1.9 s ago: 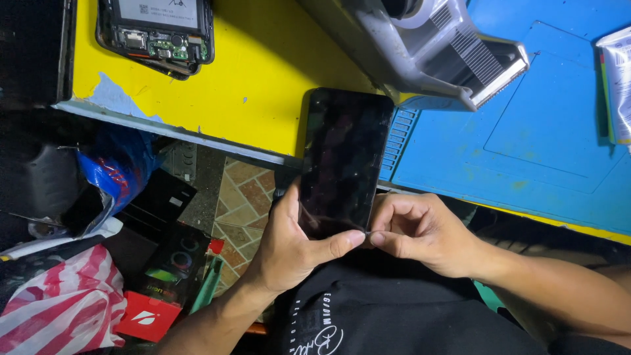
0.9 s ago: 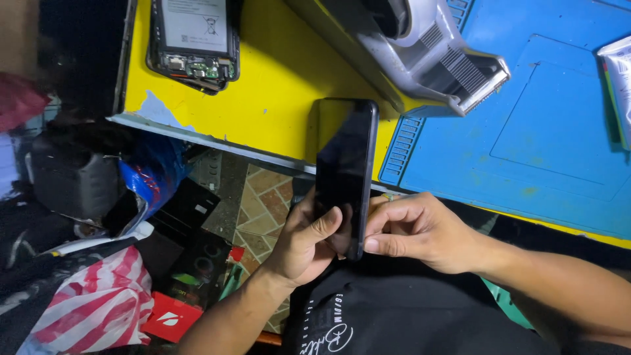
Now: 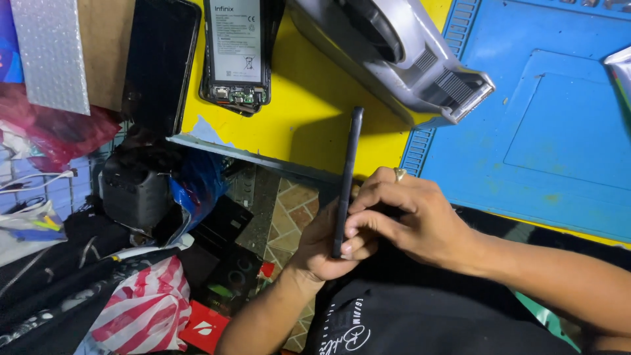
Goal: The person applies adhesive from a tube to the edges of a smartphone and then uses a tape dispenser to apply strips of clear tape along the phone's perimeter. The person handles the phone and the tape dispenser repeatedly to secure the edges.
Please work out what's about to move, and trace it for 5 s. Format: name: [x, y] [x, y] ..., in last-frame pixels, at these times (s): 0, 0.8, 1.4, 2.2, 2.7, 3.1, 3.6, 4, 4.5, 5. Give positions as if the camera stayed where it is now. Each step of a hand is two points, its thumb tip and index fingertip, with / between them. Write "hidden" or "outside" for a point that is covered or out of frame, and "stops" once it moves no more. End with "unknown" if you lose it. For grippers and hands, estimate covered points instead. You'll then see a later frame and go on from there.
black smartphone: [348, 182] [422, 272] [549, 214] [559, 178] [548, 181] [462, 223] [362, 191] [367, 188] [363, 190] [363, 191]
left hand: [332, 209]/[352, 209] [397, 260]/[409, 193] [313, 200]/[314, 211] [428, 237]/[447, 238] [461, 207]/[459, 189] [452, 258]/[443, 238] [366, 220]/[374, 197] [380, 235]/[382, 191] [373, 230]/[375, 202] [377, 241]/[378, 191]
right hand: [347, 222]/[351, 214] [459, 261]/[397, 229] [618, 227]/[526, 173] [627, 192]/[525, 146] [628, 181]/[519, 145] [556, 241]/[491, 215] [480, 112]/[473, 64] [469, 103]/[464, 94] [483, 109]/[484, 103] [481, 122]/[479, 124]

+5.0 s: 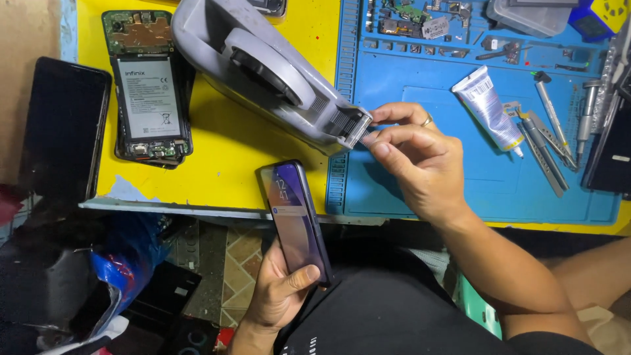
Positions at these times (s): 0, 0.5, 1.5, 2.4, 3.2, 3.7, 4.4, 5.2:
black smartphone: [297, 223] [301, 222] [309, 223] [308, 222] [310, 224] [306, 227] [298, 231] [293, 220]
clear tape strip: [367, 139] [377, 122] [332, 282] [330, 282] [332, 284] [329, 289] [300, 288] hidden
left hand: [317, 267]/[312, 220] [326, 274]/[315, 237] [318, 278]/[307, 238] [318, 278]/[304, 244] [319, 284]/[305, 241] [307, 252]/[307, 245] [286, 255]/[305, 246] [298, 251]/[301, 227]
right hand: [374, 145]/[374, 147] [376, 123]/[377, 127] [337, 282]/[343, 286] [336, 282]/[340, 287] [336, 286]/[343, 287] [327, 288]/[330, 288] [298, 289]/[300, 277] [315, 280]/[310, 222]

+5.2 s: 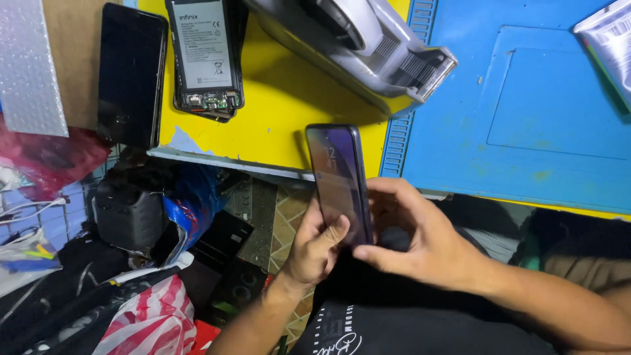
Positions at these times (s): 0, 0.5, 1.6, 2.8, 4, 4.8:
black smartphone: [340, 185] [328, 206] [364, 196] [357, 186] [364, 194] [370, 197]
clear tape strip: hidden hidden hidden hidden [441, 109] [410, 181]
left hand: [343, 217]/[348, 192] [321, 209]/[320, 173] [378, 163]/[369, 162] [371, 163]/[357, 154] [385, 168]/[373, 157] [400, 182]/[375, 170]
right hand: [359, 249]/[358, 189] [364, 255]/[357, 216] [423, 128]/[418, 56] [431, 103]/[435, 98] [447, 108]/[446, 111] [416, 185]/[421, 186]

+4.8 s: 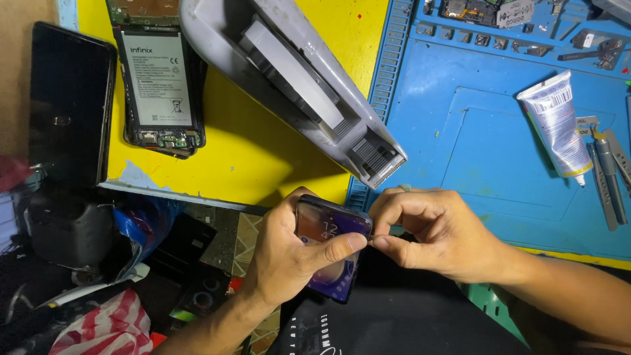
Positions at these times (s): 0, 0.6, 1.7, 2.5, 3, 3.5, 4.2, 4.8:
black smartphone: [333, 248] [333, 252] [344, 276] [338, 284] [336, 285] [278, 284] [329, 246] [318, 246]
clear tape strip: [371, 239] [368, 238] [355, 249] hidden hidden hidden hidden hidden
left hand: [361, 239]/[339, 218] [361, 237]/[351, 232] [343, 262]/[354, 234] [342, 318]/[341, 276] [345, 316]/[344, 278] [264, 318]/[290, 280] [351, 267]/[327, 246] [349, 252]/[344, 233]
right hand: [376, 243]/[380, 244] [374, 243]/[375, 243] [359, 257]/[365, 246] [400, 185]/[389, 125] [388, 188]/[374, 149] [386, 174]/[382, 159] [397, 169]/[401, 168] [409, 188]/[404, 193]

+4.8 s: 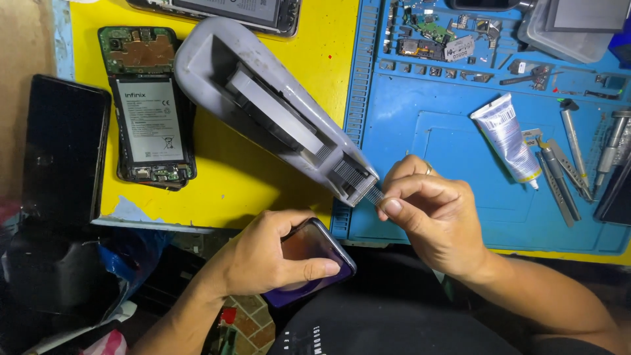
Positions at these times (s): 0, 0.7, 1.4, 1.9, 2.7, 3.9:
black smartphone: [308, 262] [319, 270] [350, 274] [355, 279] [385, 293] [494, 188]
clear tape strip: [375, 196] [384, 268] [394, 295] [401, 296] [410, 307] hidden
left hand: [336, 265]/[331, 249] [362, 292]/[322, 258] [396, 314]/[349, 262] [400, 299]/[361, 273] [402, 319]/[399, 292] [488, 124]/[523, 130]
right hand: [384, 203]/[380, 207] [391, 266]/[397, 270] [398, 297]/[410, 299] [406, 300]/[417, 301] [414, 309]/[409, 308] [566, 193]/[483, 156]

